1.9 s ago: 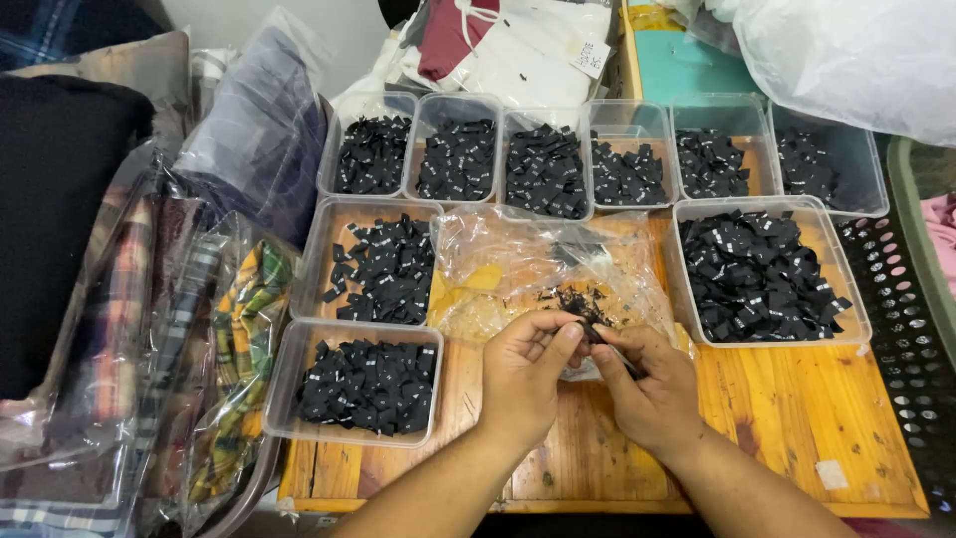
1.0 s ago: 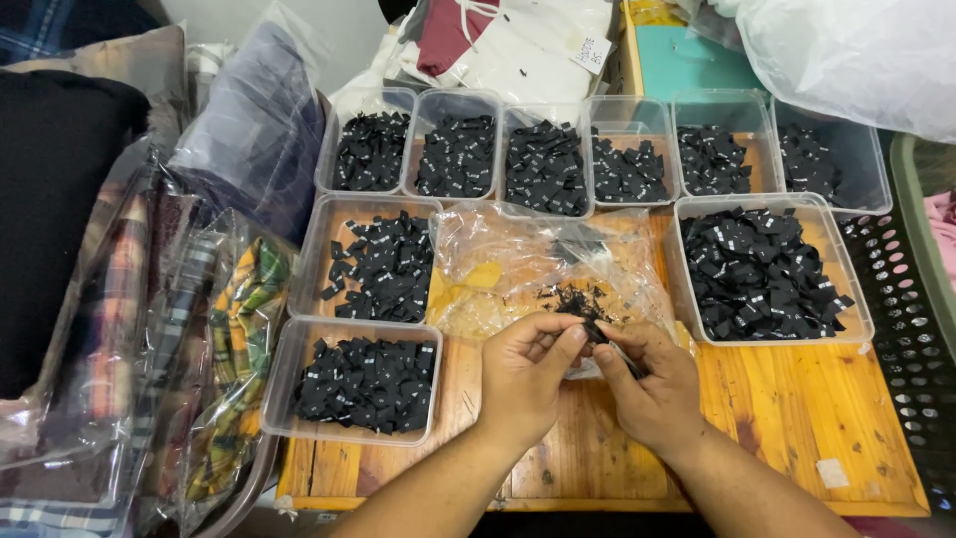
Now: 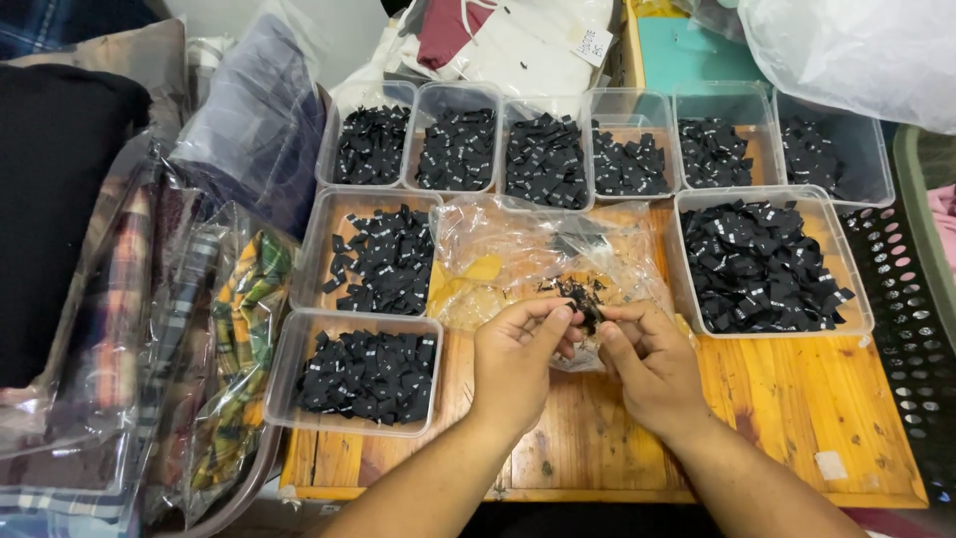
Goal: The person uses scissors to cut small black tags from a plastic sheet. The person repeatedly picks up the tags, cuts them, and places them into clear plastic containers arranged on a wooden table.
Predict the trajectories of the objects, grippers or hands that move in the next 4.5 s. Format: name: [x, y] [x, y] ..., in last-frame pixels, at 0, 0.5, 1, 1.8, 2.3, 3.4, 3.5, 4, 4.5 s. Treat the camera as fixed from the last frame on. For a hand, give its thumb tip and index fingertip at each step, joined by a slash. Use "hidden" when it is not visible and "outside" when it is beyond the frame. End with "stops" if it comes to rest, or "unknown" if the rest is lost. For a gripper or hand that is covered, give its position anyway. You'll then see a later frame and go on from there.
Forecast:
small black thread snips: [605, 332] [600, 336] [604, 335] [631, 331] [624, 317] [512, 136] [524, 144] [530, 202] [519, 144]
left hand: [564, 311]/[571, 302] [575, 314]/[577, 306] [573, 316]/[577, 310] [569, 323]/[586, 303] [577, 326]/[590, 301] [606, 387]/[623, 372] [607, 388]/[625, 369] [566, 332]/[555, 267] [573, 331]/[553, 276]
right hand: [609, 328]/[598, 312] [599, 331]/[592, 317] [606, 327]/[591, 312] [603, 323]/[603, 312] [599, 320]/[598, 302] [506, 149]/[520, 135] [511, 159]/[523, 135] [510, 226]/[509, 229] [510, 156]/[526, 138]

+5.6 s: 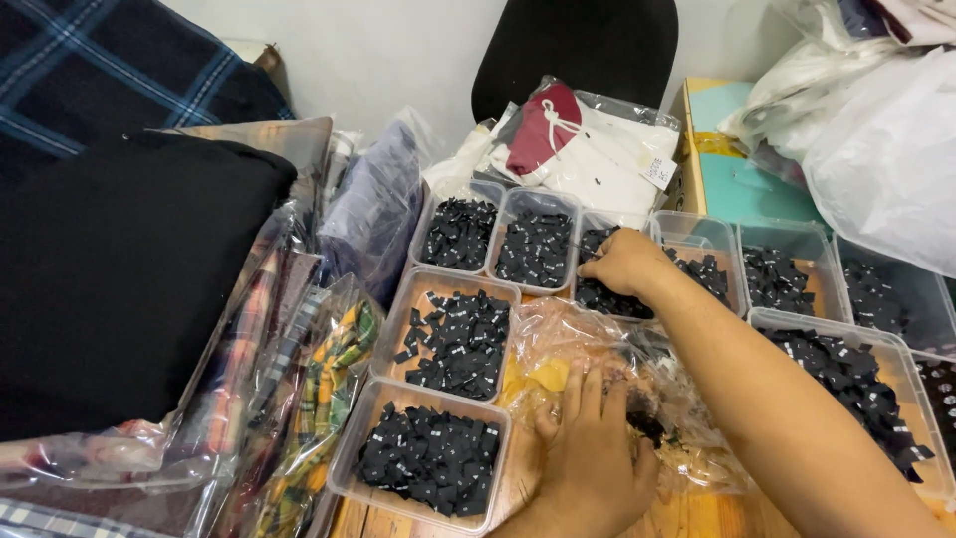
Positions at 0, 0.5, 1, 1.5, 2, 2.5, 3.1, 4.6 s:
small black thread snips: [595, 256] [595, 246] [580, 235] [856, 345] [817, 363] [811, 374] [841, 371] [685, 372]
small black tag: hidden hidden hidden hidden hidden hidden [804, 374] [655, 351]
clear plastic sheet with black trimmings: [624, 392] [625, 393] [624, 393] [633, 400] [644, 394] [673, 395] [648, 390] [621, 379]
left hand: [649, 445]/[624, 385] [647, 444]/[625, 386] [643, 444]/[624, 384] [660, 450]/[635, 385] [682, 449]/[652, 379] [678, 456]/[677, 423] [673, 464]/[658, 396] [638, 434]/[613, 361]
right hand: [578, 271]/[608, 272] [585, 263]/[593, 264] [568, 243]/[565, 243] [823, 335]/[779, 334] [798, 370]/[807, 349] [802, 378]/[800, 387] [821, 378]/[808, 374] [662, 376]/[673, 375]

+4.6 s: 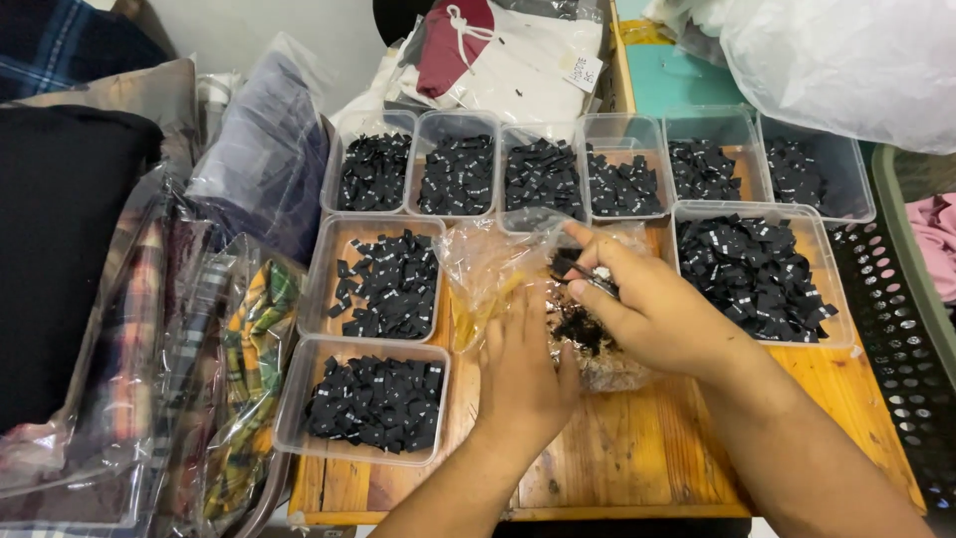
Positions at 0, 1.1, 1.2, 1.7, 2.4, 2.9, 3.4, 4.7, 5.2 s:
small black thread snips: [595, 279] [688, 323] [666, 342] [607, 392] [600, 354] [601, 351] [604, 359] [622, 352] [616, 354]
small black tag: [565, 263] [631, 312] [609, 329] [579, 354] [551, 324] [563, 326] [558, 325] [586, 345] [581, 343]
left hand: [567, 346]/[538, 280] [550, 333]/[561, 300] [562, 336]/[571, 315] [571, 360]/[579, 331] [553, 333]/[550, 311] [558, 333]/[560, 314] [550, 330]/[555, 318] [584, 348]/[587, 335] [569, 342]/[576, 331]
right hand: [572, 286]/[585, 284] [639, 332]/[638, 317] [613, 352]/[609, 336] [597, 386]/[581, 351] [599, 345]/[579, 335] [591, 349]/[586, 326] [587, 354]/[580, 309] [596, 346]/[594, 341] [601, 352]/[598, 331]

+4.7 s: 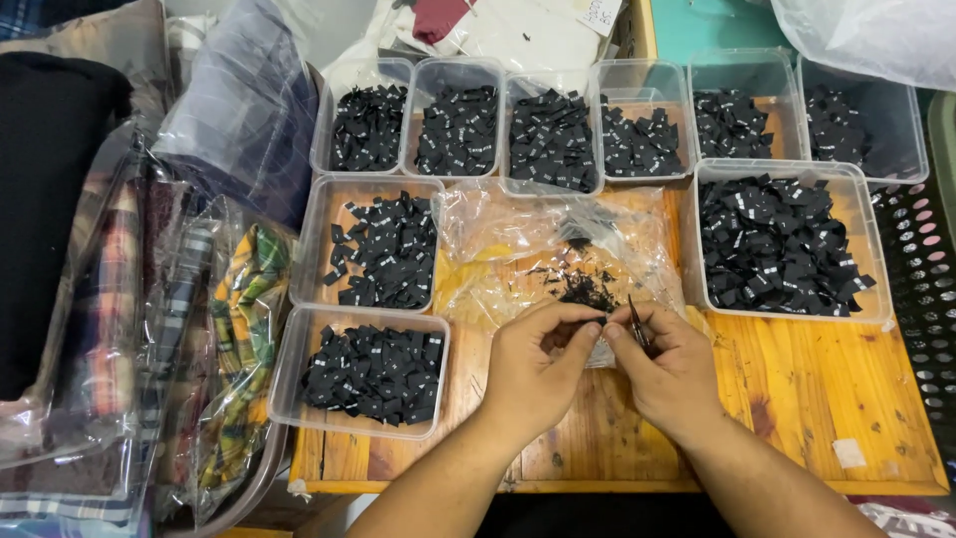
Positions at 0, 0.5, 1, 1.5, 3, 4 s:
small black thread snips: [639, 329] [632, 332] [617, 335] [617, 335] [616, 333] [625, 338]
small black tag: [600, 321] [595, 320] [579, 308] [579, 308] [583, 308] [569, 304]
left hand: [598, 326]/[603, 312] [582, 319]/[590, 307] [571, 311]/[578, 305] [573, 313]/[580, 308] [576, 311]/[583, 307] [567, 314]/[574, 285]
right hand: [611, 323]/[609, 317] [617, 328]/[614, 306] [606, 341]/[606, 323] [606, 340]/[612, 329] [613, 332]/[614, 331] [615, 345]/[621, 318]

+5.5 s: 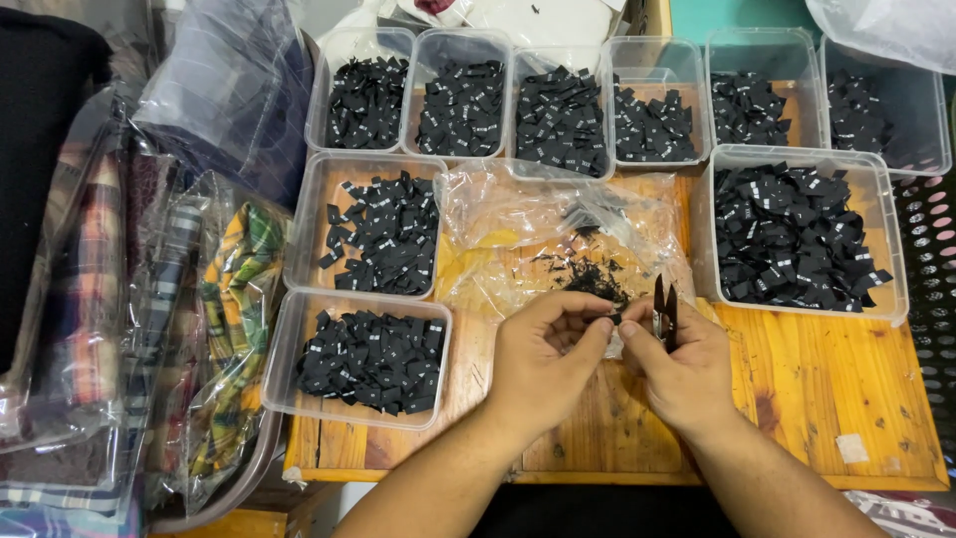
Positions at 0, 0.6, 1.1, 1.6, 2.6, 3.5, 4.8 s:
small black thread snips: [665, 317] [673, 318] [675, 308] [677, 306] [638, 106] [841, 231] [824, 284]
small black tag: [615, 317] [617, 315] [619, 320] [617, 317] [612, 143] hidden hidden
left hand: [606, 323]/[608, 302] [598, 316]/[609, 311] [600, 314]/[612, 320] [588, 305]/[611, 310] [560, 301]/[567, 308] [571, 306]/[579, 298] [618, 328]/[631, 302]
right hand: [625, 328]/[625, 322] [631, 324]/[630, 320] [639, 324]/[636, 320] [641, 324]/[637, 321] [617, 132]/[621, 138] [797, 238]/[797, 246] [758, 274]/[758, 261]

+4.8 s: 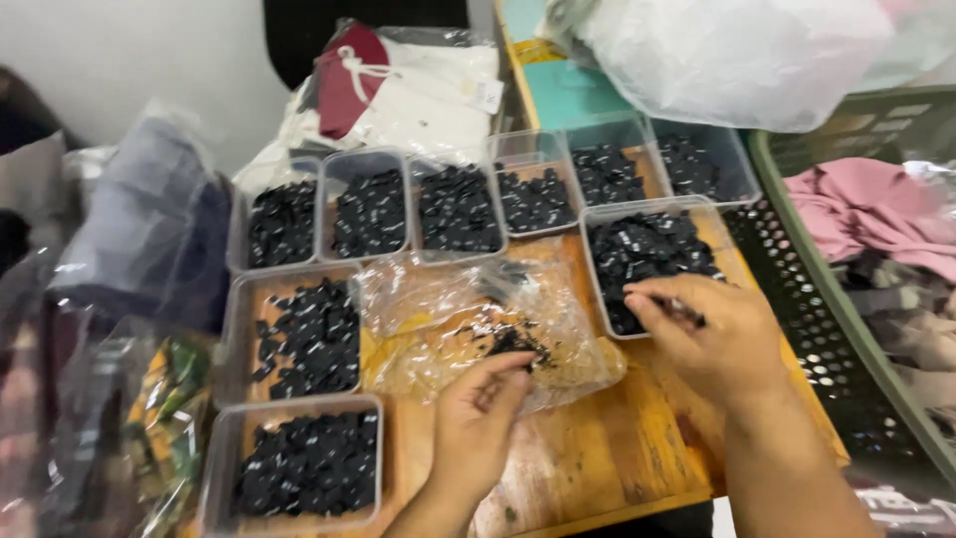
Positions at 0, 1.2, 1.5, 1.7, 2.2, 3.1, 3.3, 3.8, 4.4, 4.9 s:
small black thread snips: [677, 309] [569, 378] [572, 383] [582, 371] [585, 366] [550, 372] [550, 371] [553, 376] stops
small black tag: [627, 294] [517, 358] [521, 361] [522, 367] [527, 367] [515, 356] stops
left hand: [535, 377]/[542, 352] [499, 359]/[512, 350] [515, 374]/[511, 354] [516, 376]/[508, 355] [521, 378]/[517, 354] [507, 366]/[508, 350] [506, 367]/[508, 355] [503, 366]/[507, 362] [510, 370]/[514, 363] [510, 372]/[514, 364]
right hand: [629, 311]/[627, 299] [536, 377]/[529, 362] [542, 373]/[529, 352] [542, 372]/[530, 362] [539, 372]/[535, 369] [553, 383]/[547, 360] [550, 384]/[551, 365] stops

